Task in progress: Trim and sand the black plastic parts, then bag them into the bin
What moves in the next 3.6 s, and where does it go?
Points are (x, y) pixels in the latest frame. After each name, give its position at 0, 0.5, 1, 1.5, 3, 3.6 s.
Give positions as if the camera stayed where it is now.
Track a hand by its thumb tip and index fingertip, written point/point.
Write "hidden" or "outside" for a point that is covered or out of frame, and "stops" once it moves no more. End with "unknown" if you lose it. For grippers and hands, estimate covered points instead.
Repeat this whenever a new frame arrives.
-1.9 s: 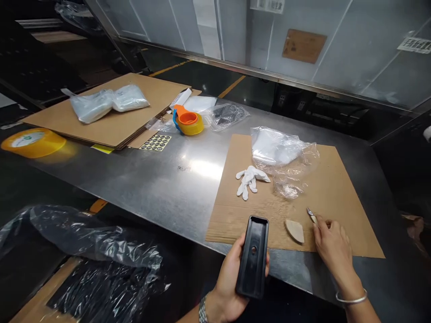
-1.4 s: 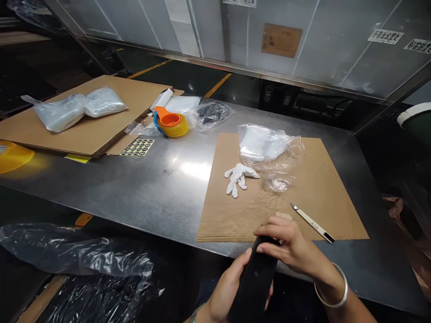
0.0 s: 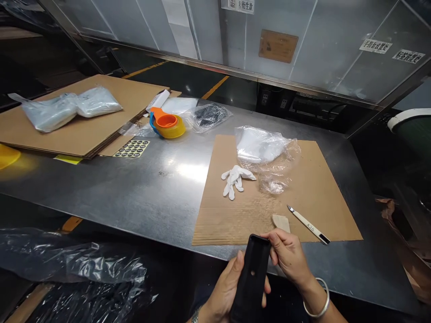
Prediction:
black plastic shell: (252, 276) (250, 267) (253, 261) (259, 260) (258, 260) (257, 256)
left hand: (243, 247)/(265, 264) (244, 238)/(264, 261) (252, 247)/(259, 235) (251, 281)/(259, 243) (250, 264)/(258, 249) (248, 272)/(253, 245)
right hand: (268, 232)/(258, 238) (262, 235)/(254, 231) (261, 234)/(258, 223) (271, 227)/(262, 223) (266, 230)/(262, 226) (272, 226)/(259, 220)

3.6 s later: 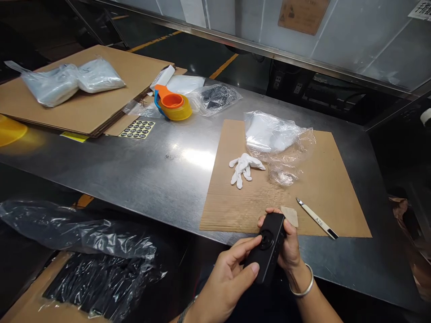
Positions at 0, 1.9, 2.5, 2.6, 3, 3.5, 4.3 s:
black plastic shell: (267, 248) hidden (254, 215) (254, 215) (254, 215) (254, 215) (255, 228)
small clear plastic bag: hidden (277, 140) (258, 188) (251, 197) (244, 202) (239, 205) (220, 190)
right hand: (284, 219)/(269, 212) (283, 140)/(281, 145) (266, 195)/(264, 183) (272, 189)/(275, 174) (259, 198)/(266, 205) (250, 203)/(256, 212) (261, 225)/(259, 232)

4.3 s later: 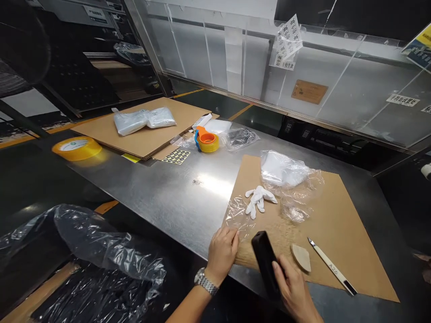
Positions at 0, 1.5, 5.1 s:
black plastic shell: (267, 264) (256, 263) hidden
small clear plastic bag: (236, 218) (247, 232) hidden
left hand: (238, 233)/(240, 235) (236, 242)/(241, 237) unknown
right hand: (273, 260)/(270, 269) (263, 257)/(265, 272) (385, 251)/(368, 234)

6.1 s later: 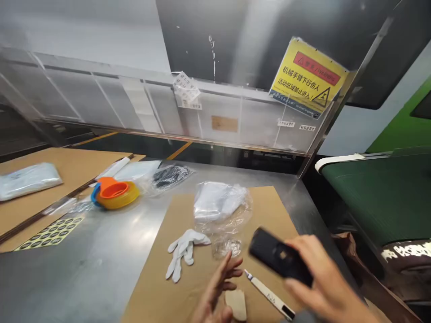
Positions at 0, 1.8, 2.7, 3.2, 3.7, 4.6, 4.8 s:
black plastic shell: (280, 257) outside outside outside outside outside outside
beige wedge-shaped sanding pad: (236, 304) hidden outside outside (229, 302) (235, 304) (235, 304)

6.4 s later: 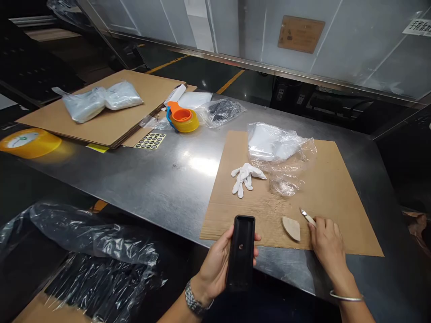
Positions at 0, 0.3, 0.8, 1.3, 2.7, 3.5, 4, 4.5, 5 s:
black plastic shell: (242, 252) (240, 240) (231, 236) (226, 239) (224, 241) (226, 241) (228, 243) stops
cream-handled utility knife: (318, 229) (312, 238) (277, 281) (279, 289) (275, 289) (278, 283) (281, 286) (282, 288) (280, 285)
left hand: (237, 225)/(259, 238) (234, 218)/(253, 226) (222, 216)/(242, 220) (215, 217)/(236, 221) (211, 219)/(232, 218) (215, 219)/(236, 223) (218, 219)/(239, 225) stops
right hand: (311, 222)/(314, 222) (308, 238)/(302, 231) (265, 280)/(258, 258) (262, 284)/(256, 259) (260, 283)/(255, 262) (261, 280)/(255, 260) (261, 273)/(266, 288) (259, 273)/(266, 288) (256, 270)/(265, 288)

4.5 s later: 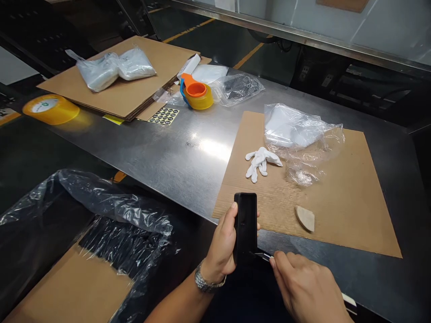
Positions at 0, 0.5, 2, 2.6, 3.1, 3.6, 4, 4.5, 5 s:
black plastic shell: (246, 228) (244, 227) (233, 222) (228, 223) (222, 224) (225, 224) (227, 225) (226, 225) (220, 224)
cream-handled utility knife: (302, 278) (296, 274) hidden (258, 282) (256, 282) (260, 285) (261, 286) (259, 286) (258, 282)
left hand: (238, 202)/(257, 210) (236, 202)/(254, 209) (217, 204)/(230, 189) (210, 209)/(222, 191) (199, 216)/(211, 193) (205, 215)/(219, 194) (208, 218)/(222, 195) (207, 220)/(221, 196) (198, 217)/(208, 194)

